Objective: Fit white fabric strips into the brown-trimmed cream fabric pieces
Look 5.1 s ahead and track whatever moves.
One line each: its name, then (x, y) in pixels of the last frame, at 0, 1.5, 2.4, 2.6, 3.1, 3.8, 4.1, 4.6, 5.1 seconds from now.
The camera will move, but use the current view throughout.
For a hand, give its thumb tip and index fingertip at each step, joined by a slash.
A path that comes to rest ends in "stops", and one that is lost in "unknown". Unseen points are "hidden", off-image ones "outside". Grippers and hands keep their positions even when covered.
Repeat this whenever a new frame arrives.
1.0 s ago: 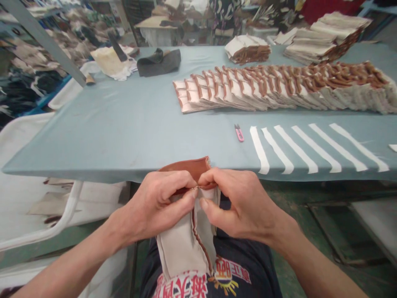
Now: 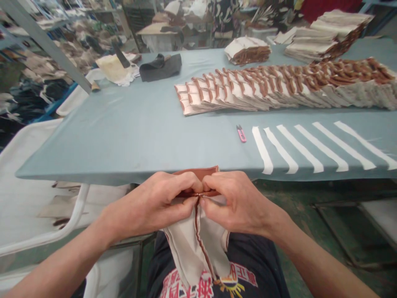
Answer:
cream fabric piece with brown trim: (195, 228) (212, 228) (206, 243) (204, 245) (196, 229) (220, 238) (220, 237) (223, 227) (222, 226)
left hand: (188, 197)/(195, 204) (205, 196)/(201, 208) (208, 215)/(189, 230) (209, 224)/(182, 233) (189, 224)/(146, 229) (202, 207)/(210, 215) (202, 199)/(207, 216) (216, 198)/(211, 214) (215, 193)/(213, 212)
right hand: (206, 198)/(214, 205) (224, 205)/(224, 213) (220, 217)/(215, 226) (213, 220)/(214, 231) (227, 190)/(229, 198) (225, 214)/(234, 218) (226, 204)/(232, 209) (225, 205)/(228, 197) (222, 200)/(230, 200)

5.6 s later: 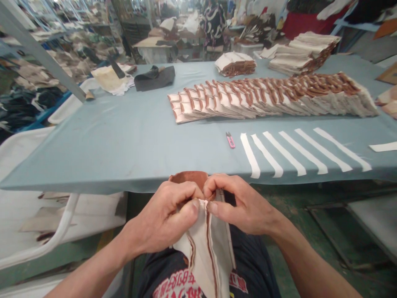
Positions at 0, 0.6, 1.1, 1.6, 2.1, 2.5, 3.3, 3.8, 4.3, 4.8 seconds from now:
cream fabric piece with brown trim: (203, 232) (201, 234) (199, 235) (198, 235) (198, 235) (197, 235) (194, 233) (195, 233) (196, 234) (201, 233)
left hand: (196, 203)/(193, 220) (192, 206)/(193, 221) (191, 207)/(190, 222) (193, 212)/(185, 220) (196, 209)/(188, 219) (194, 207)/(186, 219) (190, 214)/(191, 225) (176, 214)/(175, 221) (183, 203)/(181, 218) (184, 209)/(193, 214)
right hand: (209, 204)/(213, 206) (207, 208)/(210, 209) (209, 207)/(209, 211) (205, 207)/(207, 213) (204, 204)/(206, 212) (206, 204)/(200, 205) (204, 212)/(200, 197) (200, 211)/(199, 216) (199, 206)/(203, 211) (205, 211)/(208, 216)

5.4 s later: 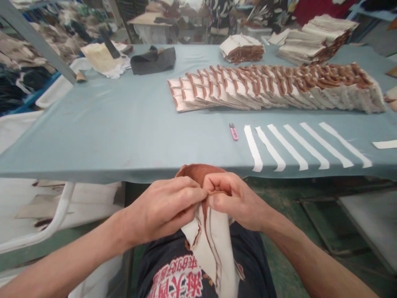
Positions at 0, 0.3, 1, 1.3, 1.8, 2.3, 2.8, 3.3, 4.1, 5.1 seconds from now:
cream fabric piece with brown trim: (208, 227) (207, 227) (203, 228) (205, 228) (190, 229) (198, 226) (197, 226) (205, 222) (202, 224) (197, 227)
left hand: (194, 201)/(204, 201) (198, 201)/(192, 211) (204, 198)/(187, 212) (207, 199)/(184, 211) (165, 182)/(146, 199) (188, 197)/(185, 200) (205, 201)/(192, 212) (216, 198)/(205, 208) (209, 194)/(198, 206) (200, 202)/(196, 207)
right hand: (207, 202)/(217, 202) (213, 207)/(220, 212) (209, 205)/(216, 213) (214, 203)/(218, 207) (222, 193)/(225, 197) (216, 200)/(217, 203) (213, 201)/(214, 198) (211, 201)/(225, 198) (211, 195)/(221, 203) (207, 194)/(212, 199)

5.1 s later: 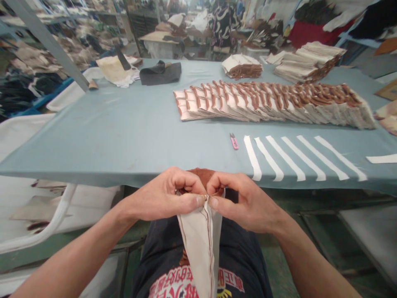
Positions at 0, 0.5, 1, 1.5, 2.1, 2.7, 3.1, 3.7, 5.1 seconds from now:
cream fabric piece with brown trim: (200, 228) (198, 228) (202, 226) (205, 231) (208, 227) (211, 229) (213, 232) (211, 228) (208, 225)
left hand: (203, 204)/(199, 210) (204, 196)/(196, 206) (204, 193)/(200, 208) (206, 198)/(199, 209) (204, 195)/(201, 211) (206, 198)/(207, 210) (208, 200)/(206, 209) (212, 196)/(201, 207) (206, 200)/(204, 213)
right hand: (210, 198)/(215, 203) (210, 193)/(212, 194) (211, 195)/(216, 201) (213, 201)/(214, 201) (215, 198)/(219, 202) (217, 199)/(220, 204) (220, 203)/(222, 205) (218, 195)/(222, 202) (220, 198)/(222, 204)

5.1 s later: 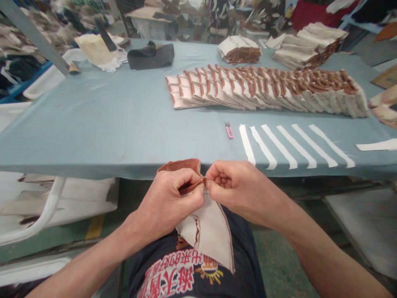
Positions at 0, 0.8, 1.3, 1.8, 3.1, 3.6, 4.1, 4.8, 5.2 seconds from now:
cream fabric piece with brown trim: (198, 214) (197, 214) (196, 215) (197, 214) (194, 213) (181, 192) (172, 197) (177, 218) (177, 219)
left hand: (196, 188)/(195, 202) (199, 191)/(191, 198) (200, 188)/(190, 197) (199, 187)/(190, 202) (195, 184)/(190, 202) (190, 183)/(194, 198) (188, 183)/(188, 198) (181, 189)/(175, 206) (179, 194)/(170, 212)
right hand: (211, 187)/(213, 192) (204, 188)/(208, 192) (203, 186)/(209, 191) (206, 186)/(208, 192) (200, 193)/(204, 195) (199, 188)/(203, 190) (194, 198)/(196, 197) (192, 195)/(185, 177) (189, 193)/(190, 199)

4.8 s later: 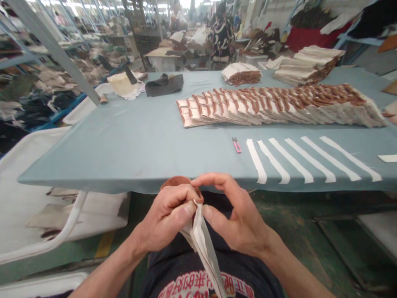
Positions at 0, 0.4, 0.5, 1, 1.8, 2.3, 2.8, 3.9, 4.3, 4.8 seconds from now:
cream fabric piece with brown trim: (195, 228) (195, 229) (196, 229) (198, 226) (198, 228) (198, 229) (189, 247) (195, 240) (198, 242) (193, 246)
left hand: (198, 201)/(192, 217) (196, 206)/(188, 222) (198, 206)/(190, 222) (200, 204)/(189, 219) (201, 208)/(192, 221) (197, 207)/(186, 213) (193, 245)/(185, 248) (201, 217)/(193, 233) (201, 218)/(194, 231) (195, 231)/(183, 236)
right hand: (207, 207)/(201, 190) (205, 205)/(206, 211) (205, 205)/(208, 214) (210, 194)/(211, 206) (208, 208)/(210, 216) (215, 200)/(213, 216) (227, 194)/(223, 202) (211, 220)/(211, 230) (216, 210)/(215, 221) (211, 220)/(212, 229)

